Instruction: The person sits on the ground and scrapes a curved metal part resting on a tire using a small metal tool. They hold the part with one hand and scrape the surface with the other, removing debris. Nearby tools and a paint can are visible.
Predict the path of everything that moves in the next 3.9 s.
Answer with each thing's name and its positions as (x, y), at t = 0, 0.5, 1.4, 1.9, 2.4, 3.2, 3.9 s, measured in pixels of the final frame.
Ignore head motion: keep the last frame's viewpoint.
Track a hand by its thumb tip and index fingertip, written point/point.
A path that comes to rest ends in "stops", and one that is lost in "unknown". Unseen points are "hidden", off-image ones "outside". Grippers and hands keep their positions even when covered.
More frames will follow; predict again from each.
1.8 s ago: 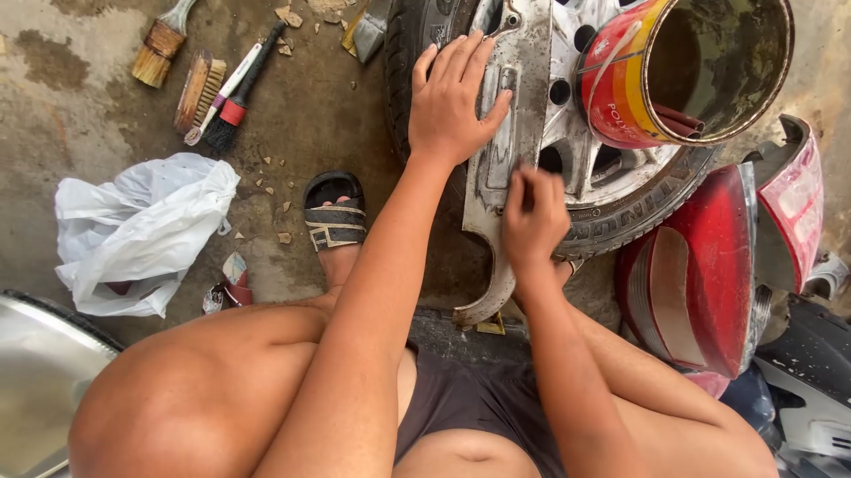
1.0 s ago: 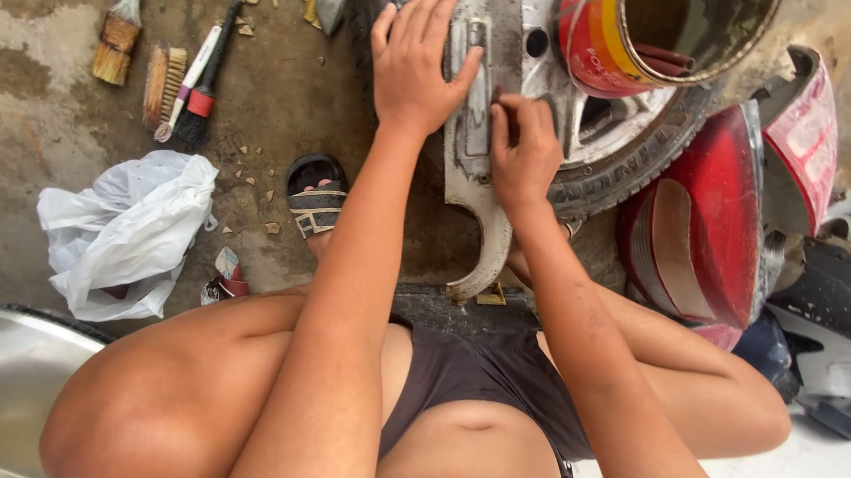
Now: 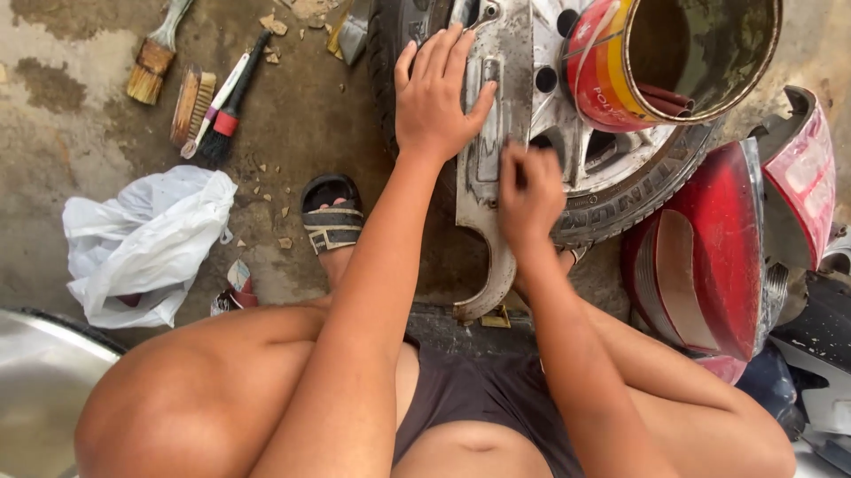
folded reddish-brown sandpaper: (515, 145) (509, 211) (523, 105) (524, 82) (527, 75) (524, 153) (524, 122)
right hand: (510, 154)/(507, 152) (506, 221)/(507, 215) (517, 116)/(517, 110) (520, 94)/(517, 94) (523, 83)/(524, 85) (519, 161)/(520, 161) (518, 129)/(521, 137)

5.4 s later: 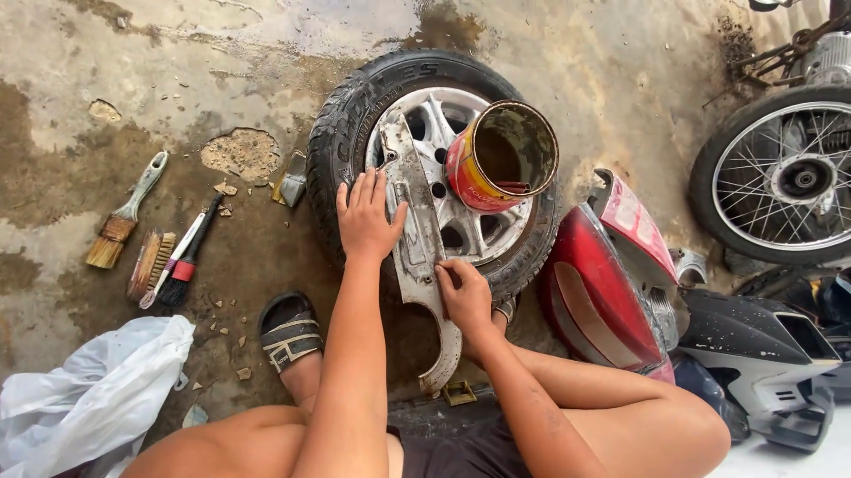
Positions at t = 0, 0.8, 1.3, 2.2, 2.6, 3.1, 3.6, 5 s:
folded reddish-brown sandpaper: (441, 264) (452, 284) (421, 193) (414, 183) (440, 281) (405, 177) (431, 266) (431, 254)
right hand: (437, 268)/(439, 266) (448, 290)/(451, 290) (417, 202)/(422, 203) (410, 189)/(415, 190) (434, 290)/(439, 289) (400, 179)/(406, 180) (426, 272)/(429, 271) (427, 263)/(429, 262)

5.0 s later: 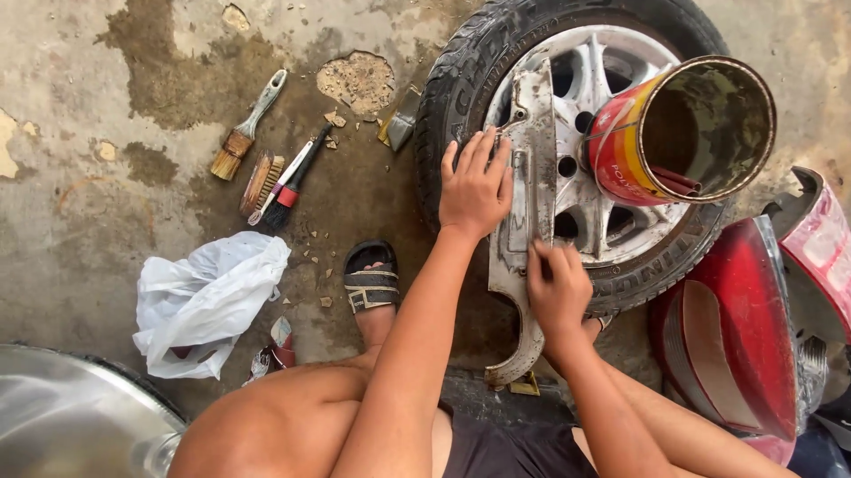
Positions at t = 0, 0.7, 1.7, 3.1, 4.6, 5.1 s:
curved silver metal chain guard: (523, 215) (516, 221) (523, 220) (519, 244) (518, 231) (524, 235)
folded reddish-brown sandpaper: (540, 243) (538, 188) (538, 230) (564, 241) (504, 187) (503, 193)
left hand: (508, 167)/(509, 140) (503, 167)/(502, 137) (497, 168)/(504, 150) (587, 202)/(606, 206) (505, 203)/(505, 180) (506, 194)/(504, 180)
right hand: (532, 251)/(535, 252) (535, 197)/(532, 194) (535, 235)/(535, 234) (596, 216)/(596, 200) (523, 199)/(534, 200) (524, 199)/(535, 205)

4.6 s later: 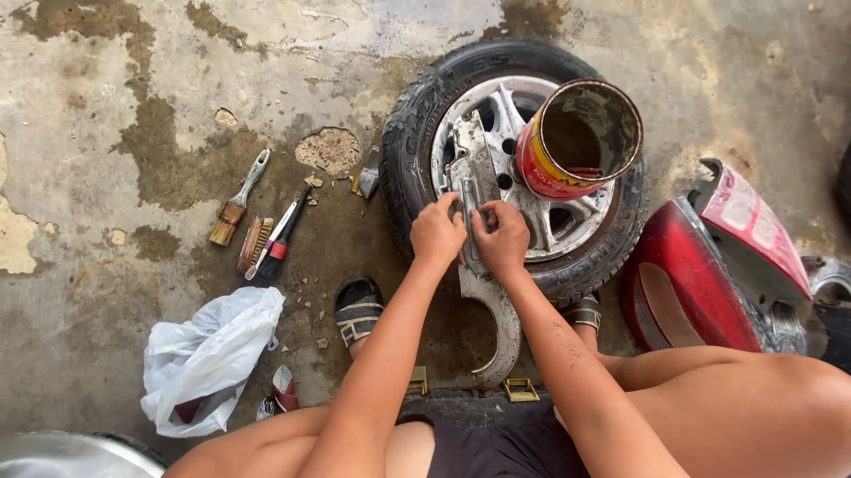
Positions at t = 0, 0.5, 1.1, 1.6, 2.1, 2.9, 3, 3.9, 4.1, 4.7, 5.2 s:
curved silver metal chain guard: (475, 236) (479, 237) (488, 232) (486, 230) (485, 229) (488, 223) (488, 227) (483, 232) stops
folded reddish-brown sandpaper: (455, 203) (456, 209) hidden hidden hidden hidden hidden hidden hidden hidden (453, 252)
left hand: (458, 215)/(455, 198) (458, 209)/(455, 199) (457, 181)/(456, 179) (454, 175)/(452, 175) (459, 199)/(461, 197) (458, 169)/(454, 164) (456, 169)/(454, 165) (460, 214)/(459, 212) (464, 244)/(463, 236) (463, 235)/(462, 230) (452, 214)/(454, 204)
right hand: (474, 211)/(483, 211) (473, 209)/(484, 213) (494, 202)/(487, 215) (497, 205)/(485, 217) (505, 201)/(487, 211) (505, 198)/(486, 215) (507, 199)/(486, 214) (504, 199)/(487, 218) stops

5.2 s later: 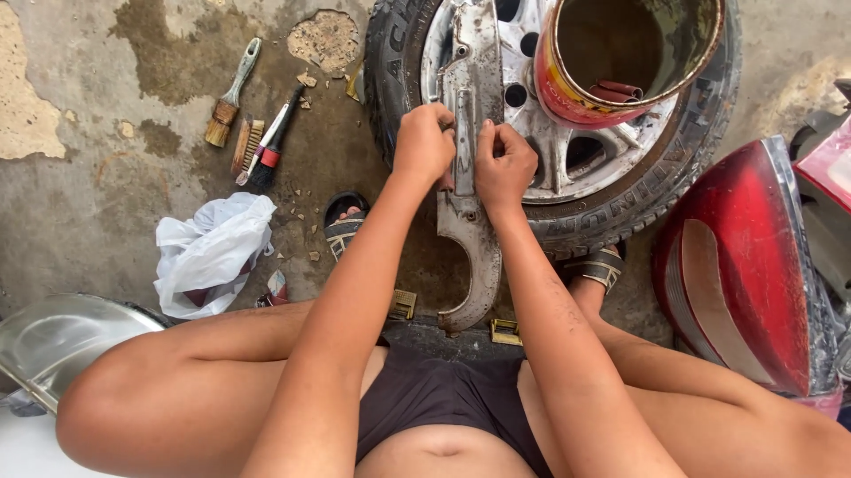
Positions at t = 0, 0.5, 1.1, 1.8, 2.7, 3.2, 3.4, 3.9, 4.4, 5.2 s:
folded reddish-brown sandpaper: (445, 179) (447, 217) (447, 224) (450, 226) (450, 226) (450, 225) hidden hidden hidden hidden
left hand: (449, 133)/(454, 121) (450, 182)/(443, 171) (448, 190)/(444, 183) (450, 191)/(450, 184) (452, 169)/(449, 167) (452, 181)/(451, 180) (454, 152)/(452, 152) (449, 147)/(451, 146) (448, 136)/(451, 135) (449, 69)/(454, 69)

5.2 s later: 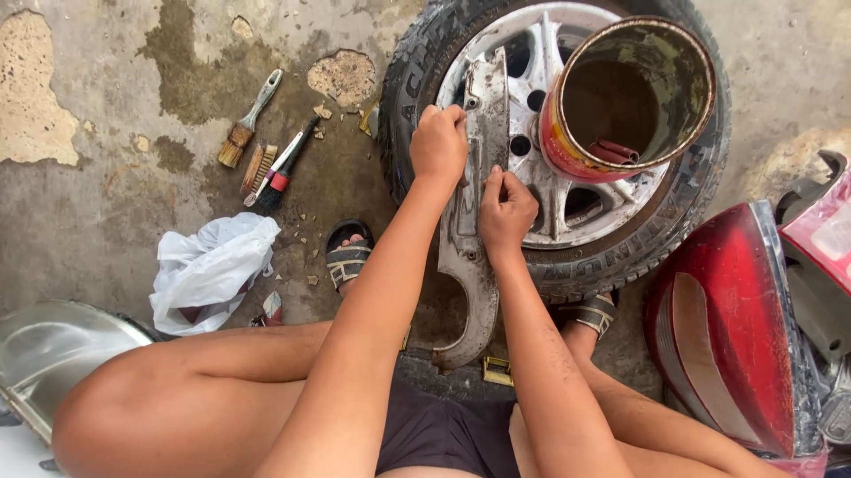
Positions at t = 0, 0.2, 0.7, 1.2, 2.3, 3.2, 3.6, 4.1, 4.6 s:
folded reddish-brown sandpaper: hidden hidden hidden hidden (451, 256) (417, 265) (426, 264) hidden hidden
left hand: (460, 119)/(464, 119) (460, 163)/(463, 166) (460, 158)/(462, 157) (456, 218)/(455, 212) (456, 255)/(447, 223) (419, 225)/(433, 234) (432, 227)/(438, 232) (458, 216)/(449, 223) (464, 161)/(456, 171)

